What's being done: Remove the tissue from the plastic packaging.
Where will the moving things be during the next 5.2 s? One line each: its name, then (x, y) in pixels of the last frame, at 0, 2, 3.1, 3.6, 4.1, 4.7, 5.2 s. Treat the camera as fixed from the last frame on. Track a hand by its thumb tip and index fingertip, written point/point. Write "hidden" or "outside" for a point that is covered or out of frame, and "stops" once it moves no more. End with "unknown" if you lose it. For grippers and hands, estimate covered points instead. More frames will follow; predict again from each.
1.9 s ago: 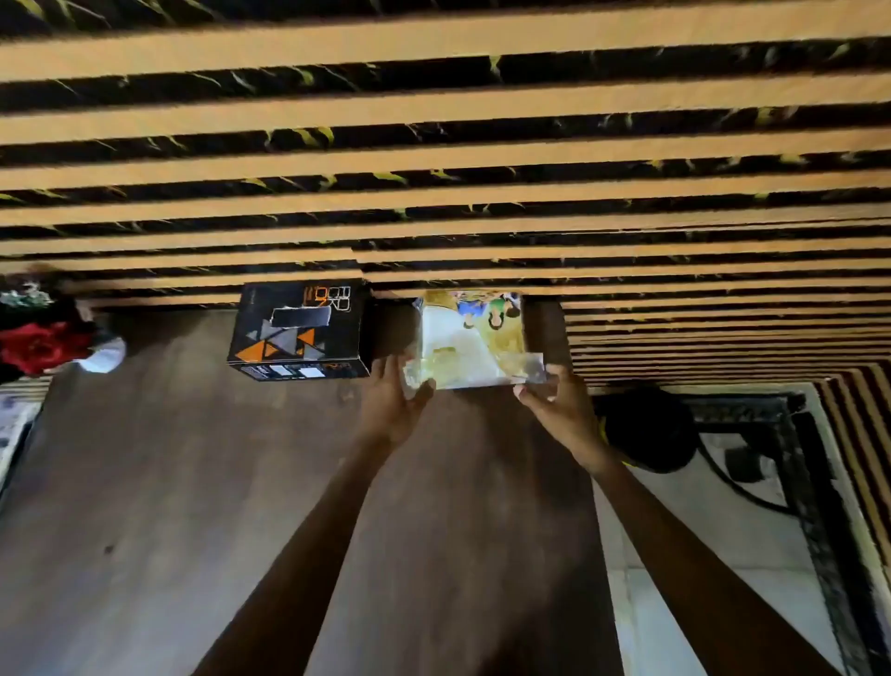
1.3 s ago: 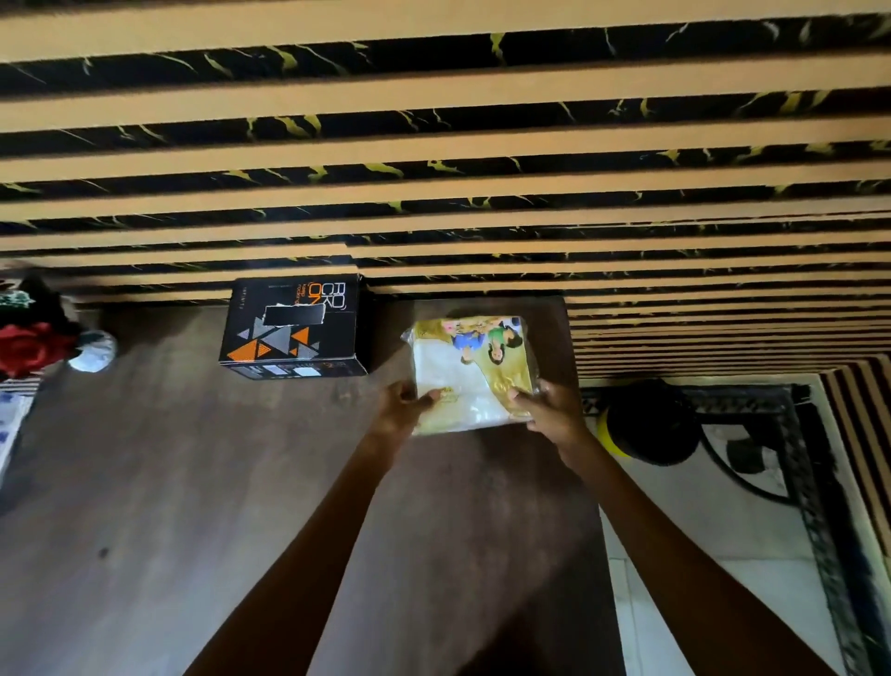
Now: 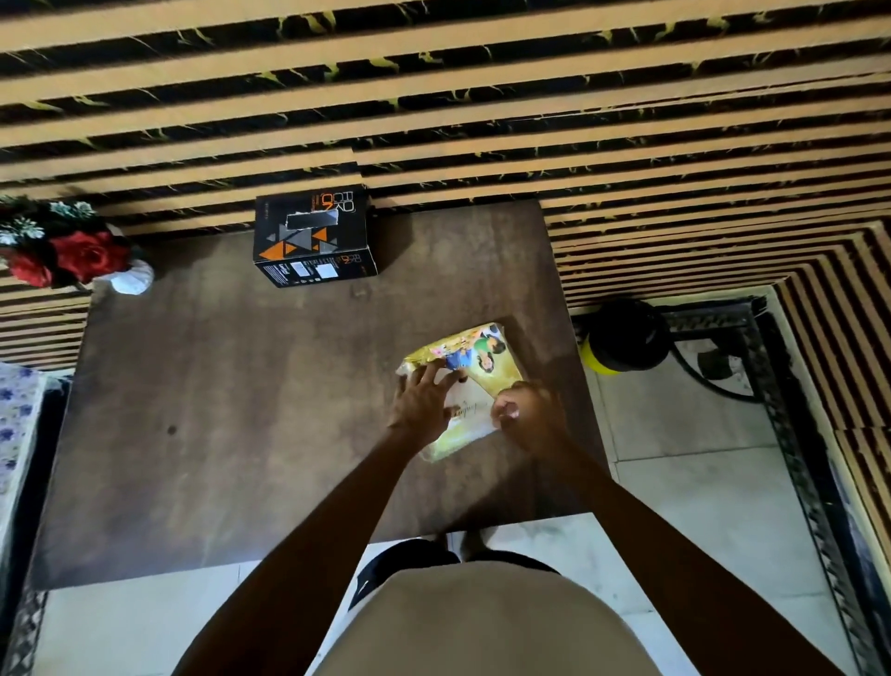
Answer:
clear and yellow plastic packaging: (465, 386) (476, 382) (475, 382) (475, 382) (473, 381) (492, 402) (458, 387)
stack of white tissues with orange border: (466, 393) (467, 380) (464, 379) (467, 380) (461, 379) (511, 412) (603, 384)
left hand: (454, 410)/(459, 373) (499, 440)/(500, 437) (489, 425)/(488, 425) (441, 372)/(419, 361) (415, 374)/(427, 369) (434, 375)/(436, 383) (409, 376)/(400, 389)
right hand: (495, 409)/(499, 423) (518, 417)/(520, 404) (499, 415)/(505, 414) (484, 389)/(491, 380) (481, 380)/(480, 378) (536, 413)/(541, 390) (619, 392)/(627, 371)

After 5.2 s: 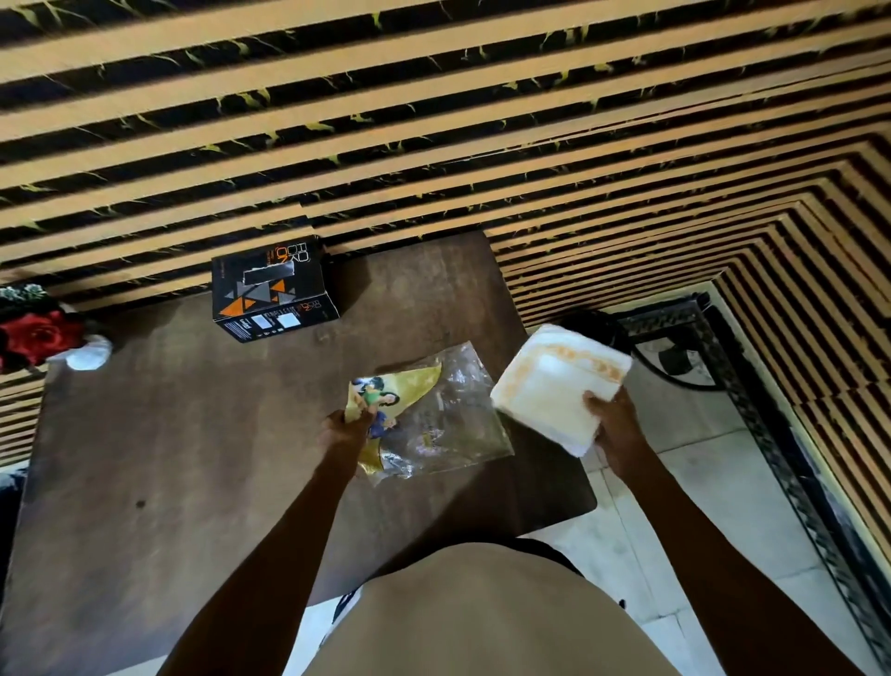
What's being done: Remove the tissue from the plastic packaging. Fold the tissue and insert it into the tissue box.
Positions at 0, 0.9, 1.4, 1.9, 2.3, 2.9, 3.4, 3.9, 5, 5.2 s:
clear and yellow plastic packaging: (429, 414) (456, 374) (465, 351) stops
stack of white tissues with orange border: (560, 389) (483, 467) (482, 445) (466, 440) stops
black tissue box with orange and grey triangles: (273, 289) (273, 289) (273, 289) (273, 289) (282, 290) (295, 349) (312, 421) (309, 430) (288, 461) (287, 464)
left hand: (380, 410)/(373, 425) (411, 412)/(412, 413) (418, 393)/(416, 392) (349, 380)/(353, 370) (236, 317)/(222, 308) (232, 385)/(226, 364) (249, 492)/(234, 455) (319, 469)/(299, 372) (292, 513)/(286, 410) (314, 467)/(300, 411)
right hand: (576, 394)/(582, 374) (501, 463)/(497, 453) (505, 443)/(508, 428) (431, 363)/(433, 360) (310, 301)/(333, 288) (300, 373)/(331, 345) (329, 465)/(356, 425) (331, 472)/(337, 367) (362, 423)/(359, 413) (363, 431)/(368, 415)

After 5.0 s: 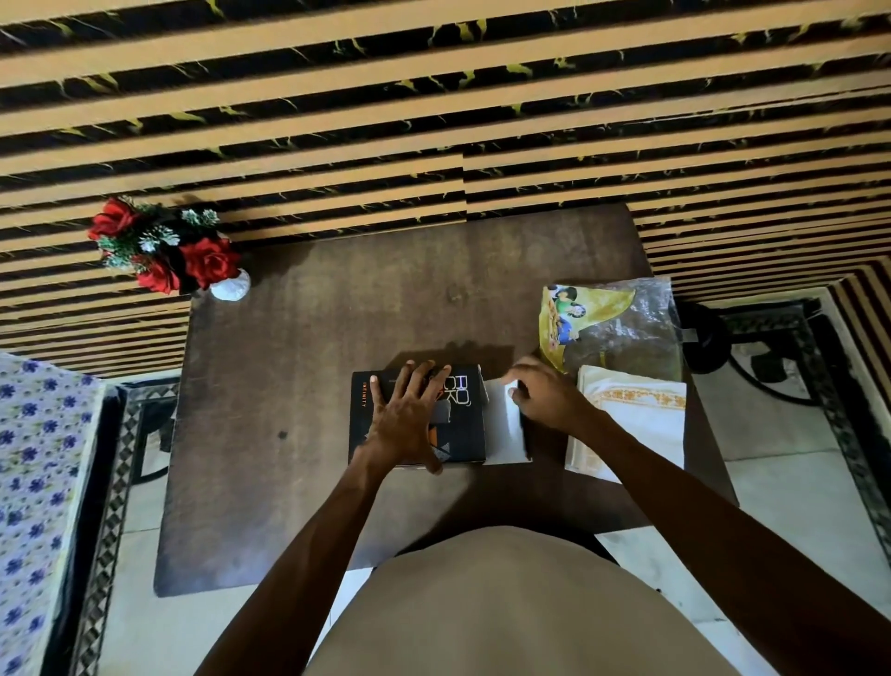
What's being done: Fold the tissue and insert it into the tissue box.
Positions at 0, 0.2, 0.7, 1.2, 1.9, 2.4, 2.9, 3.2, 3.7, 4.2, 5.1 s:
stack of white tissues with orange border: (632, 422) (632, 422) (632, 422) (630, 430) (631, 419) (537, 402) (537, 400) (537, 407) (532, 426) (534, 402) (529, 415)
left hand: (445, 468)/(441, 366) (471, 427)/(456, 370) (507, 450)/(488, 370) (511, 460)/(489, 367) (508, 463)/(488, 369) (492, 446)/(491, 369) (492, 455)/(486, 358) (502, 450)/(494, 367) (495, 432)/(486, 377) (494, 420)/(490, 415) (499, 454)/(492, 395)
right hand: (512, 390)/(505, 380) (511, 399)/(512, 382) (555, 408)/(560, 390) (640, 432)/(655, 435) (648, 420)/(651, 384) (571, 418)/(549, 415) (558, 391)/(554, 385) (569, 419)/(555, 390) (555, 427)/(543, 392) (561, 405)/(554, 378) (532, 387)/(544, 389)

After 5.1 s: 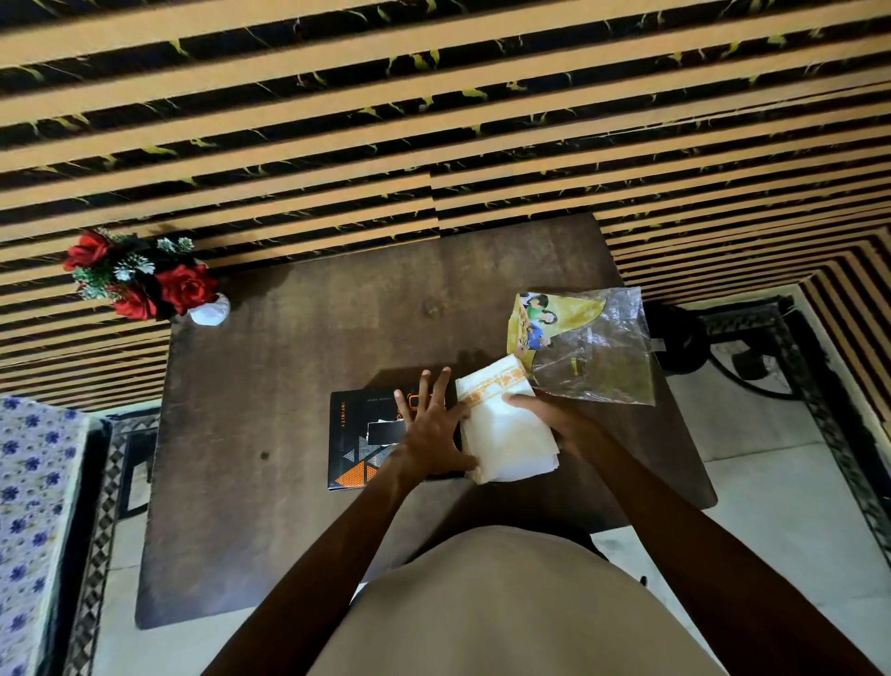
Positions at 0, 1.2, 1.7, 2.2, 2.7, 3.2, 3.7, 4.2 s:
stack of white tissues with orange border: (505, 421) (497, 429) (494, 429) (494, 431) (477, 429) stops
left hand: (478, 461)/(469, 404) (471, 482)/(467, 395) (479, 477)/(467, 412) (474, 475)/(465, 396) (452, 486)/(444, 382) stops
right hand: (508, 393)/(521, 395) (501, 430)/(516, 408) (484, 443)/(493, 426) (498, 451)/(495, 427) (467, 444)/(464, 426) (479, 430)/(472, 428) (464, 437)/(458, 419) (463, 428)/(472, 421)

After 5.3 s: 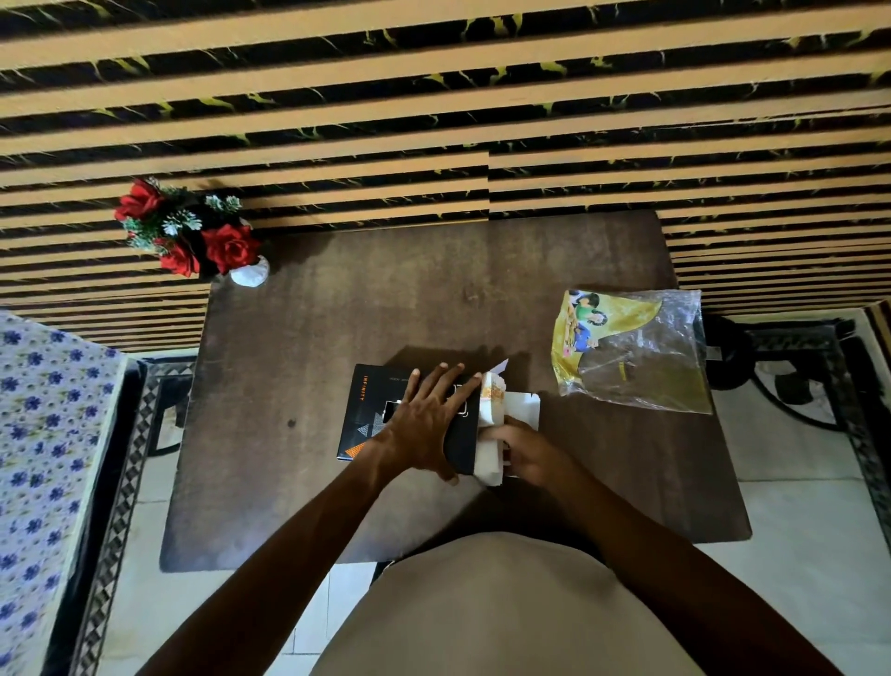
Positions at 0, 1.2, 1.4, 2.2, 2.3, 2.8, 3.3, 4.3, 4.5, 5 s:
stack of white tissues with orange border: (490, 422) hidden hidden hidden hidden hidden (406, 417) (408, 403) (405, 337) (412, 231)
black tissue box with orange and grey triangles: (409, 415) (407, 414) (408, 415) (413, 416) (413, 415) (414, 415) (410, 424) (411, 407) (408, 345) (417, 248)
left hand: (459, 479)/(472, 373) (462, 475)/(474, 367) (464, 475)/(472, 365) (471, 470)/(463, 366) (472, 470)/(464, 366) (459, 471)/(447, 370) (497, 467)/(506, 379) (370, 407)/(356, 393) (367, 352)/(355, 329) (381, 263)/(368, 225)
right hand: (475, 435)/(477, 426) (386, 469)/(468, 416) (476, 444)/(469, 424) (471, 452)/(476, 426) (470, 450)/(474, 425) (495, 449)/(494, 447) (528, 445)/(535, 446) (455, 423)/(461, 402) (450, 379)/(467, 342) (452, 265)/(472, 238)

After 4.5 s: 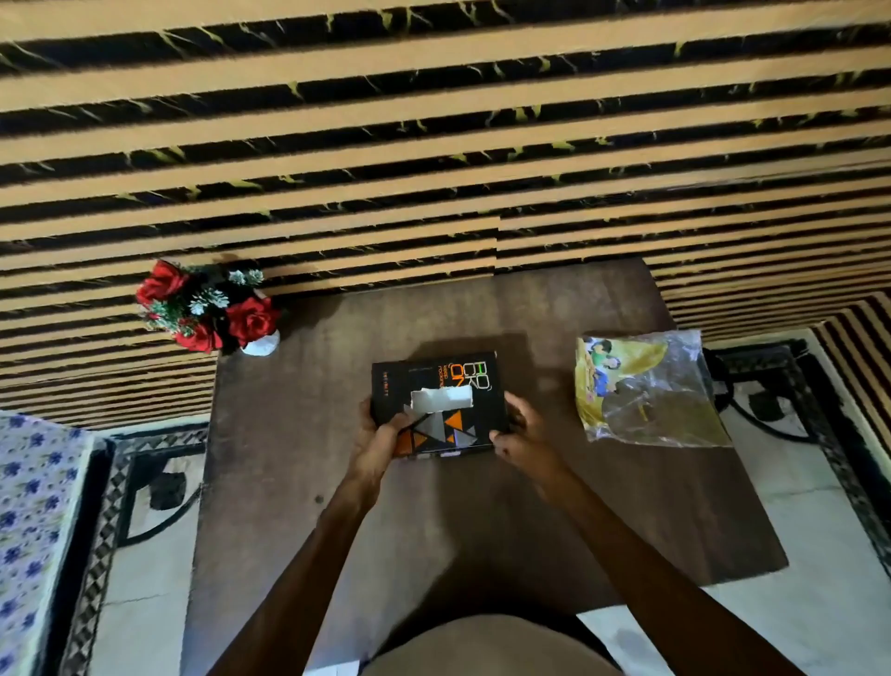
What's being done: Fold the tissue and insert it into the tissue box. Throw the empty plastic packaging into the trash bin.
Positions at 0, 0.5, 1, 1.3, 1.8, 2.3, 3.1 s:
clear and yellow plastic packaging: (649, 389) (649, 389) (649, 389) (649, 389) (647, 388) (748, 395) outside
stack of white tissues with orange border: (443, 400) (434, 293) (427, 288) (426, 287) (426, 287) (426, 287) hidden
black tissue box with orange and grey triangles: (439, 406) (434, 307) (428, 302) (419, 302) stops
left hand: (411, 419)/(393, 397) (414, 328)/(395, 291) (403, 328)/(383, 288) (425, 341)/(397, 312) (638, 405)/(598, 383) (762, 446)/(736, 439) outside
right hand: (495, 439)/(504, 400) (476, 323)/(491, 296) (466, 308)/(478, 285) (501, 336)/(506, 323) (670, 435)/(685, 416) (786, 373)/(757, 374) outside

